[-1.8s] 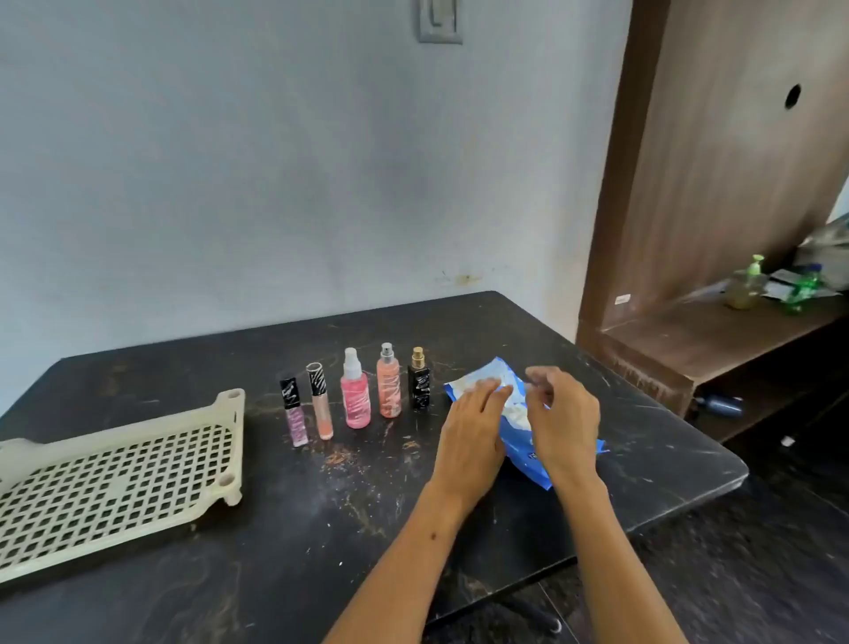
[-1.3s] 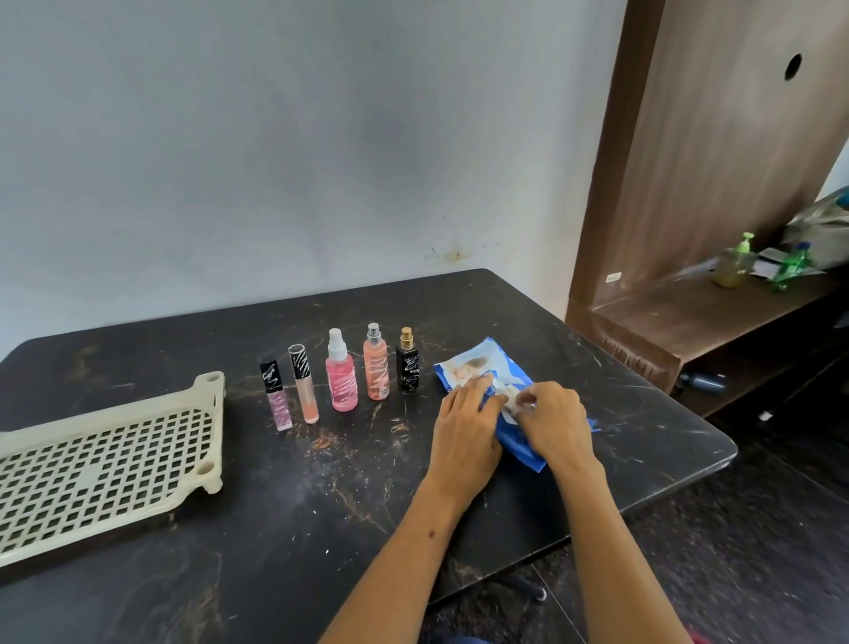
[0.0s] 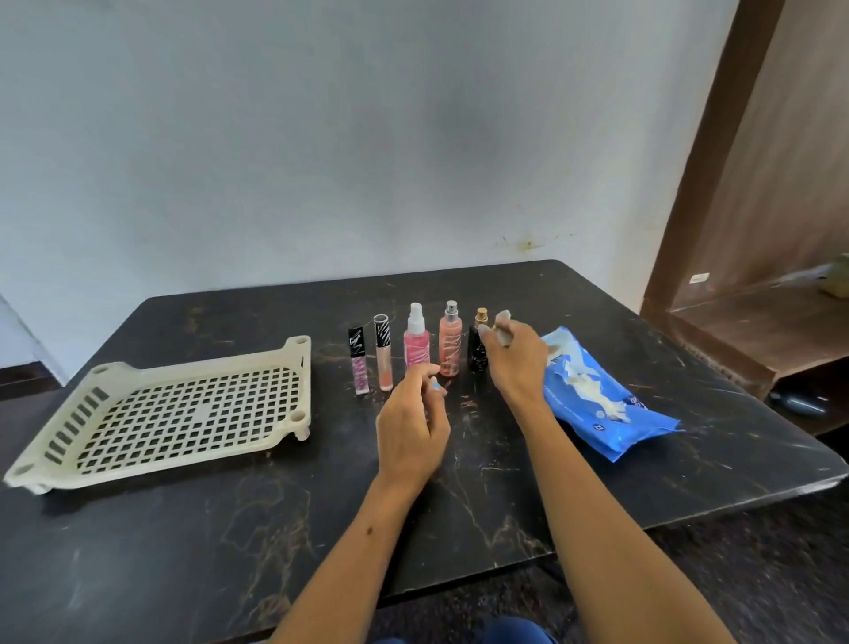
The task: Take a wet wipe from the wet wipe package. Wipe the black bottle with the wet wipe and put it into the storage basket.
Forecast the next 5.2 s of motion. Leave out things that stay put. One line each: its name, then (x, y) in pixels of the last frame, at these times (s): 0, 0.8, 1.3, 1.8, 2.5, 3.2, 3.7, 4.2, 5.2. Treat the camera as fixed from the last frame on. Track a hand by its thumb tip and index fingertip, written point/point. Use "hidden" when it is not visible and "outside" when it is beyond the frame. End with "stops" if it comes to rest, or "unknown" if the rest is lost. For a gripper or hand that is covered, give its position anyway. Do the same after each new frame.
white wet wipe: (503, 325) (447, 346) (425, 371) (401, 384) (393, 395) (394, 381) (392, 385) (389, 392) (382, 407)
black bottle with gold top: (478, 344) (429, 396) (399, 416) (392, 411) (388, 413) (390, 413) (383, 410) (382, 411) (378, 405)
left hand: (432, 384)/(438, 369) (396, 364)/(430, 363) (378, 388)/(412, 391) (374, 386)/(405, 383) (370, 389)/(398, 388) (372, 390)/(399, 384) (336, 377)/(405, 381) (334, 379)/(406, 380) (328, 378)/(402, 385)
right hand: (487, 322)/(495, 332) (436, 352)/(435, 367) (428, 380)/(421, 364) (410, 391)/(403, 374) (405, 398)/(396, 384) (402, 393)/(394, 381) (404, 396)/(394, 384) (404, 398)/(392, 388) (395, 404)/(386, 399)

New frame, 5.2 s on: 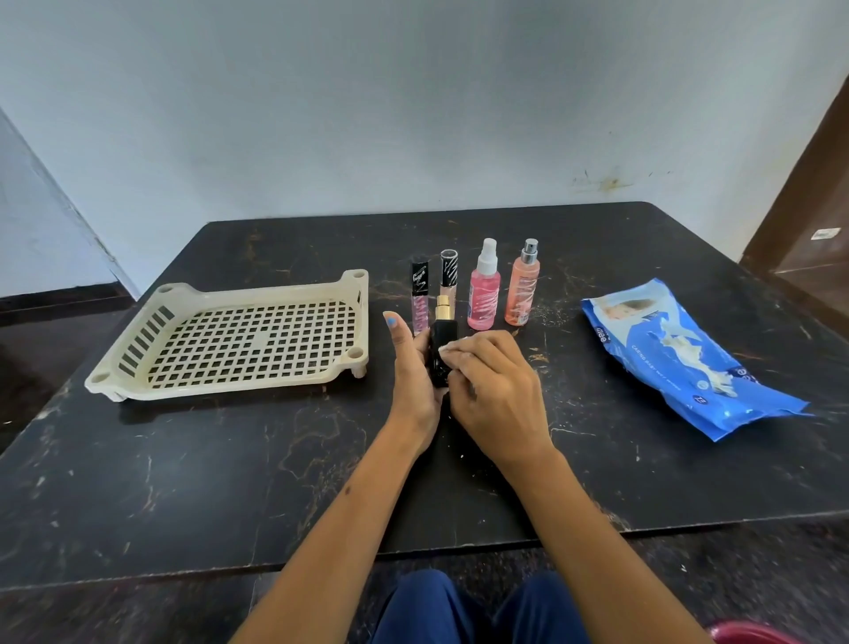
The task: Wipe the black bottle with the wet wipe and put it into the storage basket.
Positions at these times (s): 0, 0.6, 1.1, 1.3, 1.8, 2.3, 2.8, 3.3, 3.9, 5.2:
white wet wipe: (447, 352) (451, 343) (432, 368) (449, 350) (439, 374) (440, 379) (440, 388) (494, 330) (451, 325) (450, 349)
left hand: (390, 315)/(469, 330) (391, 315)/(470, 328) (390, 313)/(465, 336) (390, 315)/(466, 333) (385, 315)/(457, 336) (380, 314)/(456, 335) (401, 304)/(456, 336) (427, 332)/(453, 330) stops
right hand: (462, 350)/(451, 343) (467, 345)/(458, 337) (446, 365)/(438, 362) (465, 354)/(455, 346) (454, 369)/(445, 367) (455, 371)/(446, 377) (455, 381)/(447, 387) (496, 334)/(489, 317) (465, 344)/(451, 321) (458, 357)/(447, 342)

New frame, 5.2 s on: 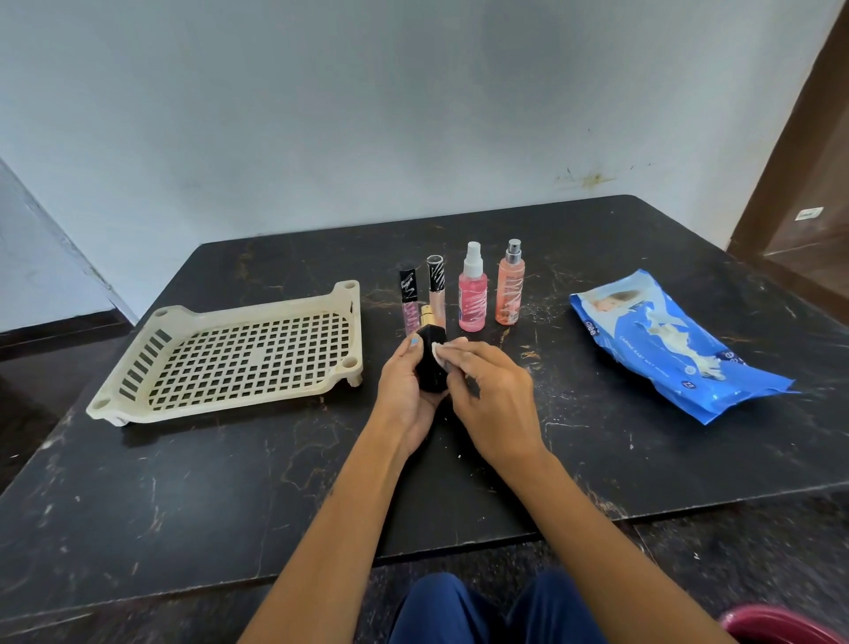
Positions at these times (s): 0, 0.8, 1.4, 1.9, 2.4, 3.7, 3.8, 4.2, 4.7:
white wet wipe: (440, 352) (420, 376) (418, 390) (447, 328) (430, 347) (406, 376) (408, 380) (407, 381) (419, 374)
left hand: (421, 339)/(444, 334) (430, 331)/(443, 334) (411, 334)/(456, 350) (414, 335)/(443, 328) (419, 335)/(449, 334) (413, 330)/(465, 345) (416, 332)/(467, 344) (411, 334)/(460, 350) (402, 337)/(468, 347)
right hand: (449, 360)/(438, 345) (434, 377)/(424, 376) (440, 381)/(429, 382) (464, 335)/(453, 310) (445, 359)/(433, 338) (422, 382)/(408, 381) (424, 385)/(411, 382) (421, 385)/(410, 375) (433, 381)/(421, 367)

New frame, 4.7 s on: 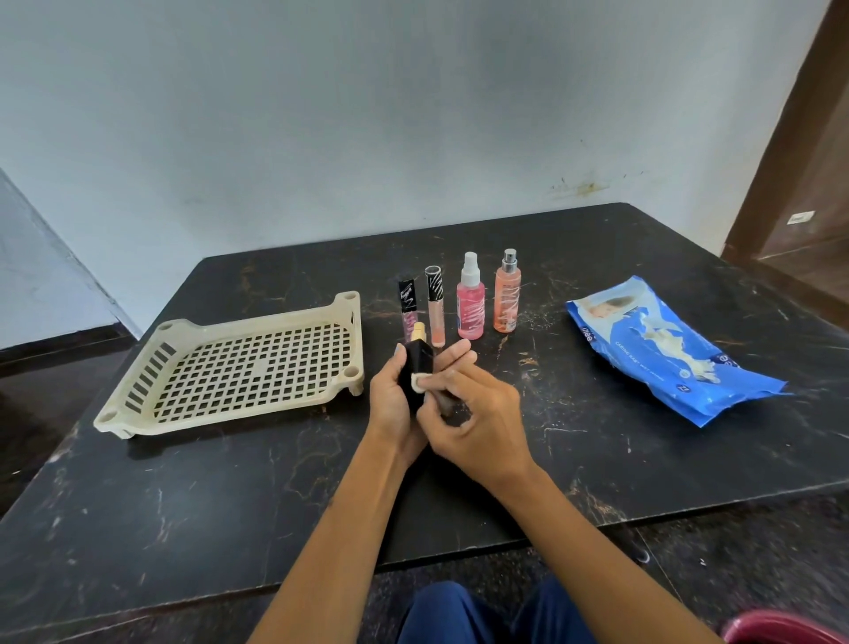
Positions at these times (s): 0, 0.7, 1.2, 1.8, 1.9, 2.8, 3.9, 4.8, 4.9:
white wet wipe: (419, 382) (417, 387) (434, 367) (459, 340) (449, 350) (409, 399) (427, 374) (450, 356) (436, 367)
black bottle with gold top: (417, 369) (422, 368) (426, 377) (443, 381) (437, 381) (417, 373) (419, 382) (432, 383) (425, 384)
left hand: (402, 346)/(466, 354) (402, 344)/(462, 354) (432, 340)/(449, 354) (442, 351)/(469, 353) (433, 344)/(465, 349) (404, 332)/(453, 350) (428, 344)/(451, 356) (429, 347)/(464, 352) (424, 348)/(459, 355)
right hand: (433, 388)/(421, 376) (432, 394)/(418, 386) (446, 372)/(436, 360) (474, 355)/(464, 334) (463, 363)/(450, 343) (422, 406)/(412, 398) (437, 381)/(432, 368) (459, 367)/(452, 349) (446, 375)/(439, 363)

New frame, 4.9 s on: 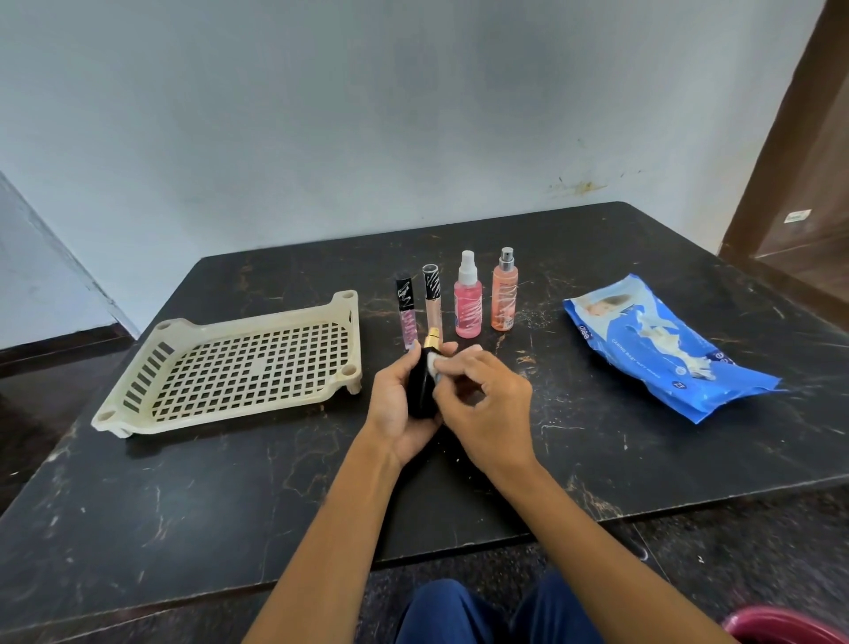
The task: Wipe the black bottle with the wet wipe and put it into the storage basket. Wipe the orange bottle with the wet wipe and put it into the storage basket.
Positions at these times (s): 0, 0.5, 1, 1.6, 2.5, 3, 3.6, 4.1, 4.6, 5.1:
white wet wipe: (434, 365) (441, 355) (401, 410) (411, 395) (411, 394) (424, 382) (440, 369) (419, 387) (449, 351) (416, 338)
black bottle with gold top: (422, 381) (429, 382) (396, 362) (315, 308) (322, 305) stops
orange spray bottle: (504, 293) (504, 293) (504, 293) (504, 293) (504, 293) (510, 295) (471, 309) (451, 318) (413, 363) (412, 375)
left hand: (422, 346)/(456, 352) (431, 349)/(458, 354) (391, 329)/(418, 331) (335, 292)/(314, 285) (366, 196)/(331, 183) (516, 242)/(520, 244) (447, 244)/(460, 239) (435, 268)/(459, 278) (393, 313)/(435, 321) (401, 333)/(436, 332)
right hand: (444, 372)/(436, 360) (451, 366)/(440, 345) (418, 417)/(409, 413) (420, 406)/(408, 401) (418, 407)/(408, 396) (425, 401)/(415, 404) (443, 379)/(433, 366) (427, 398)/(415, 386) (460, 361)/(451, 349) (435, 346)/(421, 330)

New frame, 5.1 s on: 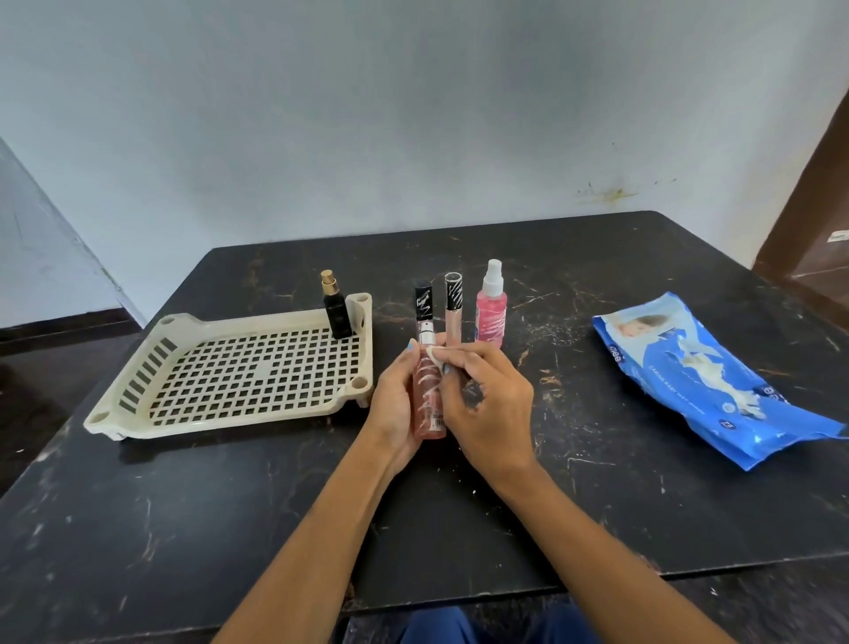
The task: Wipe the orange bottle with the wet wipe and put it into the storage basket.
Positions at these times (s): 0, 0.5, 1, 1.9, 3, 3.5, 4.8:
white wet wipe: (435, 353) (436, 356) (442, 362) (445, 360) (433, 358) (447, 359) (435, 390)
left hand: (417, 345)/(456, 346) (419, 347)/(447, 350) (417, 350)/(434, 346) (425, 354)/(434, 345) (424, 364)/(440, 346) stops
right hand: (455, 363)/(441, 345) (449, 370)/(439, 349) (455, 370)/(446, 353) (460, 368)/(449, 352) (455, 368)/(439, 352) (459, 373)/(449, 352) (444, 395)/(431, 383)

